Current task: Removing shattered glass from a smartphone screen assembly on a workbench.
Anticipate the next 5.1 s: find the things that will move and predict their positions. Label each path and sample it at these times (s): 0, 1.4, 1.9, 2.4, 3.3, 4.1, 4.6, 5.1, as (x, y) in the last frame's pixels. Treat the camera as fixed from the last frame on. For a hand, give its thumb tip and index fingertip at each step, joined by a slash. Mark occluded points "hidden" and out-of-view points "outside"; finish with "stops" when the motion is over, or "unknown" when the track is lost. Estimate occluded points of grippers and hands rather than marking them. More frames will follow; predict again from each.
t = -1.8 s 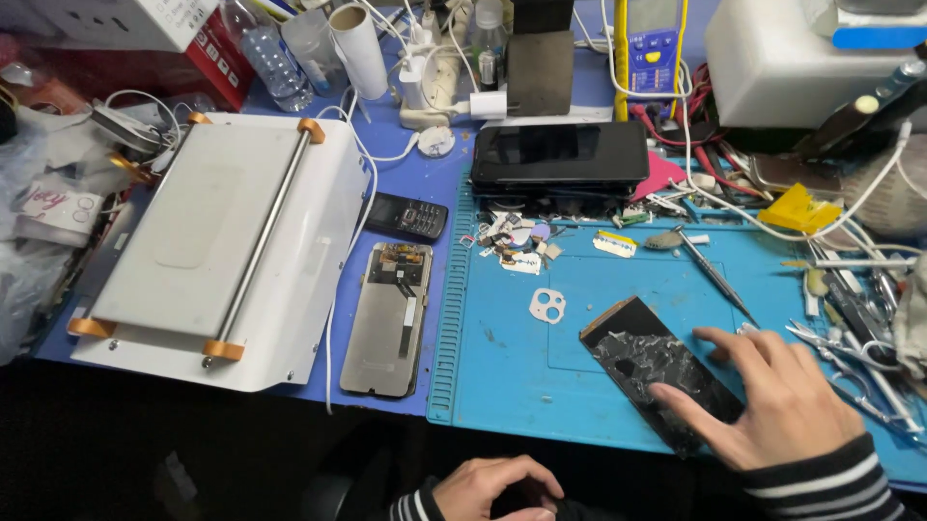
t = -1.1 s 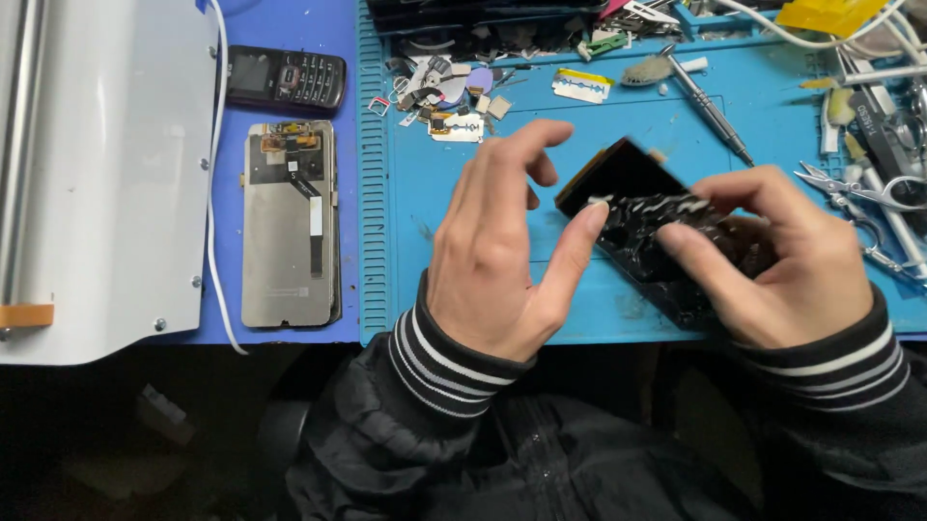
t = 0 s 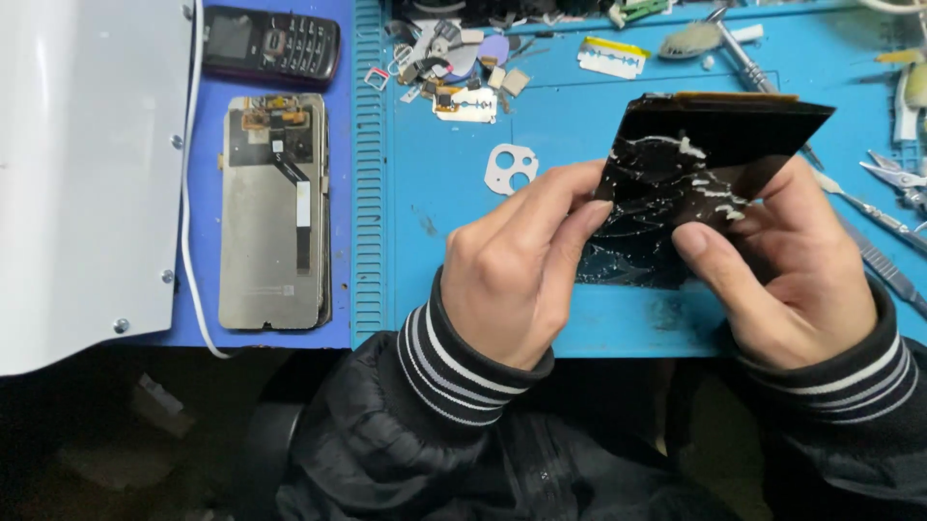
black phone display panel with glue residue: (681, 188) (655, 225) (647, 230) (652, 232) (657, 224) stops
left hand: (595, 211)/(608, 170) (654, 183)/(641, 170) (629, 154)/(617, 177) (634, 186)/(616, 190) (634, 188)/(615, 195) (614, 192)/(616, 175) (632, 180)/(607, 183) (649, 187)/(614, 198)
right hand: (689, 247)/(701, 168) (673, 169)/(672, 146) (671, 173)/(677, 160) (661, 199)/(715, 156) (675, 177)/(692, 154) (677, 165)/(687, 152) (680, 199)/(693, 161) (667, 210)/(707, 161)

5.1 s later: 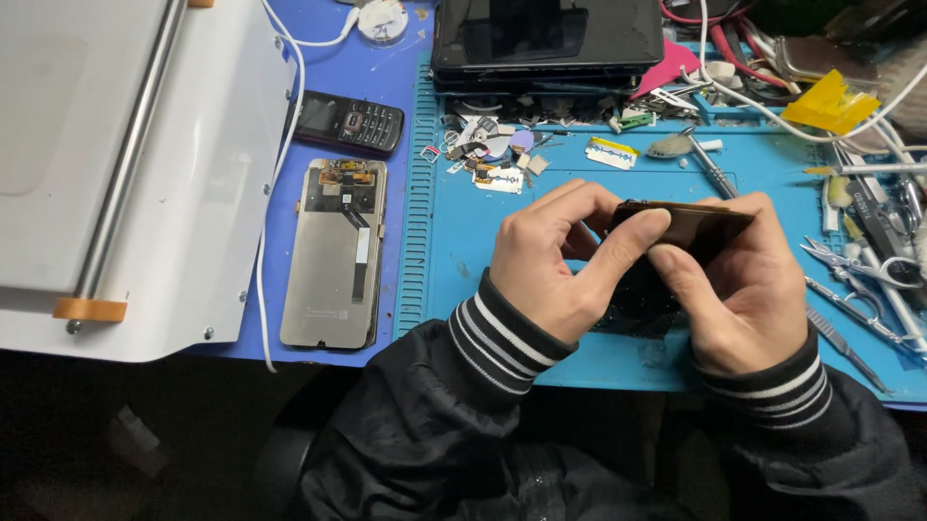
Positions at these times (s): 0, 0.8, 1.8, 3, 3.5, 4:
left hand: (659, 229)/(631, 240) (655, 222)/(619, 246) (654, 244)/(641, 250) (658, 234)/(635, 249) (643, 258)/(645, 247) (643, 236)/(636, 247)
right hand: (665, 259)/(694, 223) (656, 259)/(672, 219) (672, 244)/(676, 225) (649, 271)/(665, 219) (661, 248)/(674, 218) (654, 271)/(671, 217)

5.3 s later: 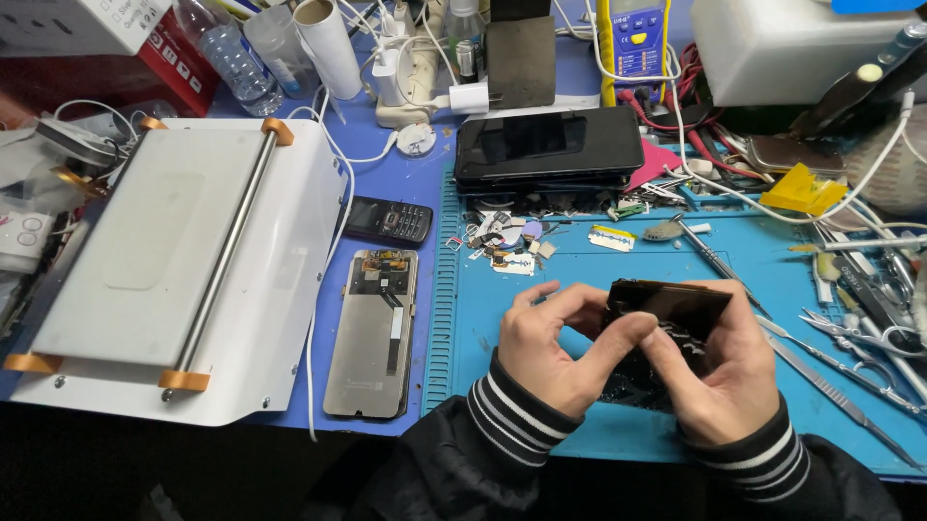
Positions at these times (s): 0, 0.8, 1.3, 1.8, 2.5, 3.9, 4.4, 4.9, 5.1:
left hand: (640, 324)/(625, 322) (633, 317)/(616, 323) (633, 332)/(632, 320) (632, 332)/(627, 320) (631, 326)/(624, 315) (642, 326)/(627, 318) (638, 331)/(629, 304) (657, 323)/(634, 296) (653, 320)/(624, 296)
right hand: (644, 340)/(669, 298) (637, 337)/(660, 298) (642, 325)/(666, 298) (663, 328)/(665, 296) (671, 329)/(670, 286) (668, 344)/(705, 285) (672, 337)/(699, 278) (656, 335)/(689, 288) (661, 333)/(693, 292)

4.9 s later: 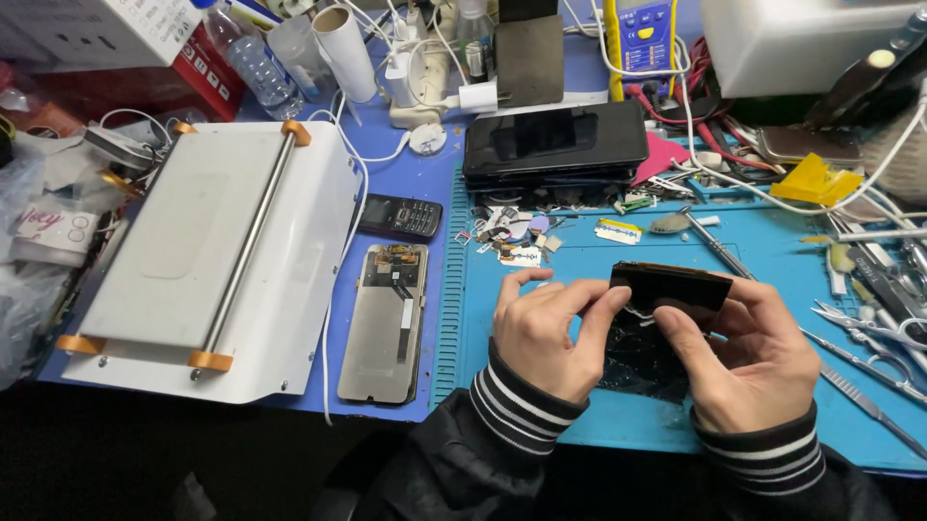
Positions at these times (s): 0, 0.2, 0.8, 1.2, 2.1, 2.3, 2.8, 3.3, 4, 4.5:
left hand: (664, 311)/(641, 285) (660, 309)/(630, 284) (616, 287)/(623, 284) (648, 293)/(620, 304) (628, 294)/(625, 301) (608, 287)/(624, 280) (633, 296)/(624, 300) (616, 287)/(623, 266) (615, 293)/(623, 284) (622, 291)/(619, 291)
right hand: (667, 326)/(701, 280) (672, 325)/(706, 283) (669, 321)/(705, 283) (670, 322)/(706, 283) (673, 320)/(708, 285) (676, 322)/(713, 287) (671, 324)/(707, 286) (677, 326)/(713, 288) stops

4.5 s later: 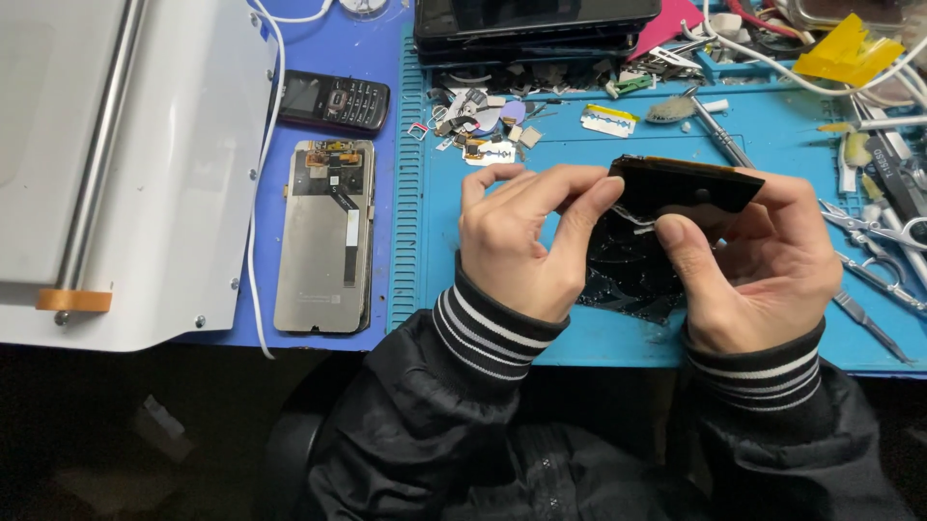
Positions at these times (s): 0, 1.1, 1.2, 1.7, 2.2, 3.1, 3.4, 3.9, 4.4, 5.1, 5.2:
left hand: (613, 192)/(610, 192) (638, 242)/(632, 171) (626, 203)/(613, 195) (622, 236)/(621, 195) (612, 213)/(613, 189) (626, 220)/(619, 192) (602, 212)/(608, 199) (625, 209)/(619, 210) (626, 253)/(625, 209) (612, 246)/(620, 218) (622, 258)/(624, 222)

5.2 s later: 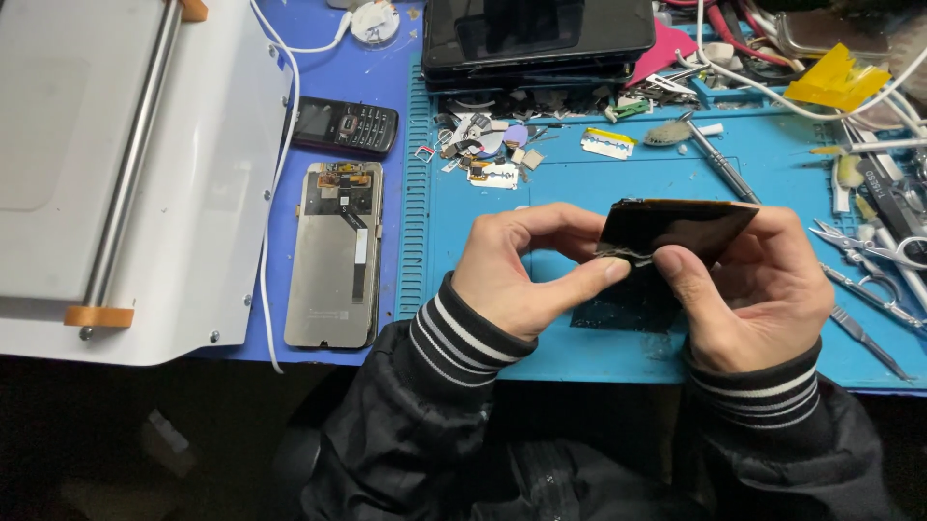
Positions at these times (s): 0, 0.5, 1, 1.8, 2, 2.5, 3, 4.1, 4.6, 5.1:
left hand: (619, 278)/(620, 244) (617, 256)/(619, 238) (629, 244)/(621, 242) (621, 244)/(604, 255) (622, 260)/(617, 260) (617, 239)/(612, 228) (605, 246)/(601, 246) (606, 249)/(609, 237) (614, 247)/(610, 244) (606, 250)/(599, 255)
right hand: (667, 261)/(709, 224) (664, 261)/(704, 221) (665, 259)/(704, 217) (656, 260)/(694, 204) (662, 261)/(714, 203) (667, 270)/(697, 238) (655, 284)/(679, 245) (612, 312)/(638, 194) (617, 312)/(652, 215) (630, 274)/(681, 160)

